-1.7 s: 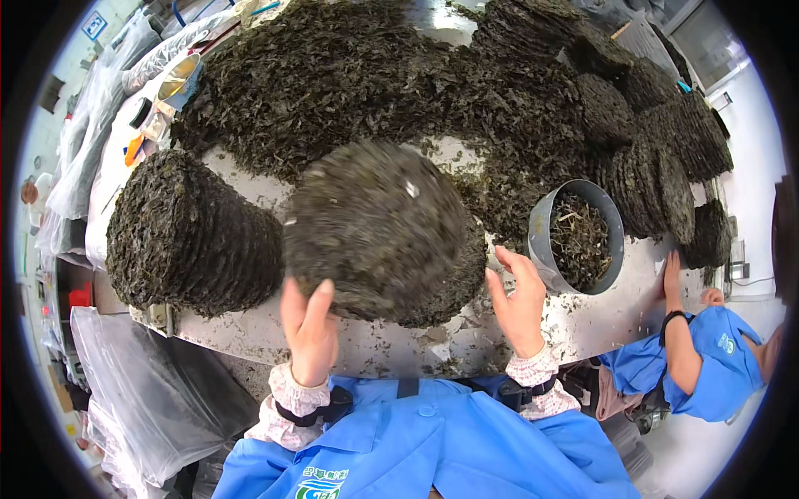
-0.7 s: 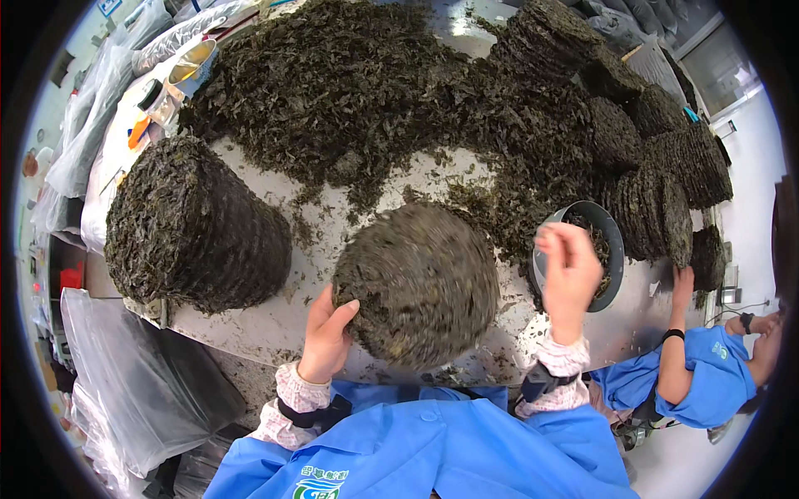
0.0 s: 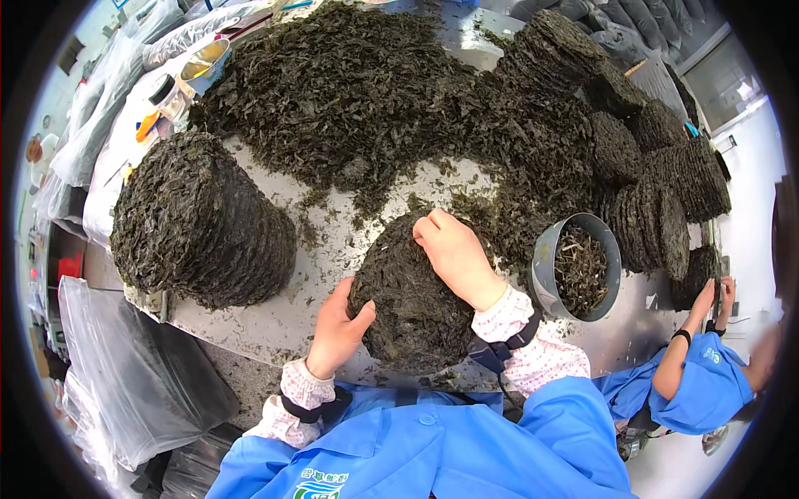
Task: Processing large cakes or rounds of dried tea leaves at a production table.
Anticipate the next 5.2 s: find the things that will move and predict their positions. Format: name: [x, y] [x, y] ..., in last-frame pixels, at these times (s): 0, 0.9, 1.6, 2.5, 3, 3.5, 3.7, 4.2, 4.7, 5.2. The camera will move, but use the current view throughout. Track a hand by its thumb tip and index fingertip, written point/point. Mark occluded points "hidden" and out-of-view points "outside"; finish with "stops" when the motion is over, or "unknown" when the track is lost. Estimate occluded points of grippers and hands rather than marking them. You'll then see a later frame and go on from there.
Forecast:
round dark dried leaf cake: [416, 293] [422, 291] [408, 272] [143, 213] stops
round dark dried leaf cake: hidden hidden hidden [426, 272] [426, 272] [426, 272] [426, 272] [395, 254] [409, 275] [413, 276]
left hand: [372, 304]/[366, 279] [371, 305]/[366, 281] [346, 286]/[344, 259] [161, 303]/[140, 244] [251, 321]/[239, 286] [421, 342]/[427, 307] [421, 336]/[429, 303] [316, 282]/[323, 260] [352, 294]/[354, 272] [355, 296]/[353, 270]
right hand: [420, 240]/[421, 233] [520, 228]/[514, 225] [529, 273]/[532, 265] [489, 293]/[490, 286] [456, 302]/[458, 298] [597, 284]/[596, 275] [592, 287]/[591, 279] [581, 281]/[583, 273] [471, 288]/[473, 281] [546, 268]/[545, 269]

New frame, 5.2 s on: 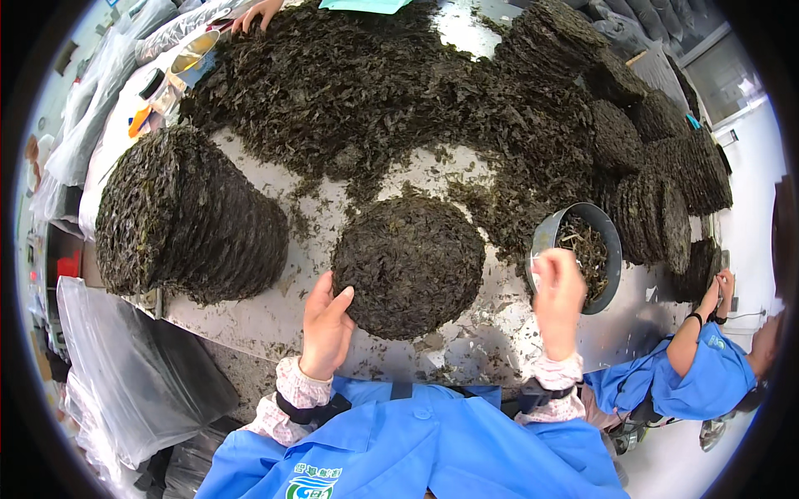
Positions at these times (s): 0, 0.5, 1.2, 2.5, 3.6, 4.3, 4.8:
round dark dried leaf cake: [407, 267] [401, 267] [403, 269] [408, 267] [403, 269] [98, 208] [127, 213]
left hand: [348, 289]/[345, 262] [346, 290]/[346, 263] [350, 291]/[348, 265] [350, 291]/[343, 264] [340, 295]/[343, 267] [72, 290]/[47, 267] [77, 292]/[71, 273]
right hand: [544, 259]/[543, 260] [459, 268]/[463, 259] [467, 250]/[468, 248] [488, 270]/[488, 267] [536, 254]/[537, 249] [581, 270]/[582, 259] [574, 268]/[571, 260]

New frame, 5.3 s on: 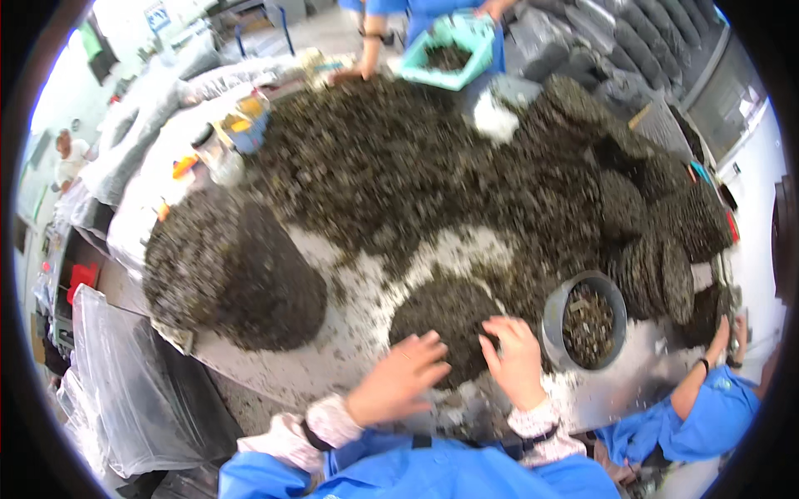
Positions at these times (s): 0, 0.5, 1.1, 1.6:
left hand: [424, 405]/[446, 365] [441, 395]/[460, 350] [451, 390]/[465, 346] [459, 400]/[467, 347]
right hand: [484, 342]/[488, 328] [491, 345]/[502, 324] [495, 336]/[508, 316] [502, 334]/[511, 317]

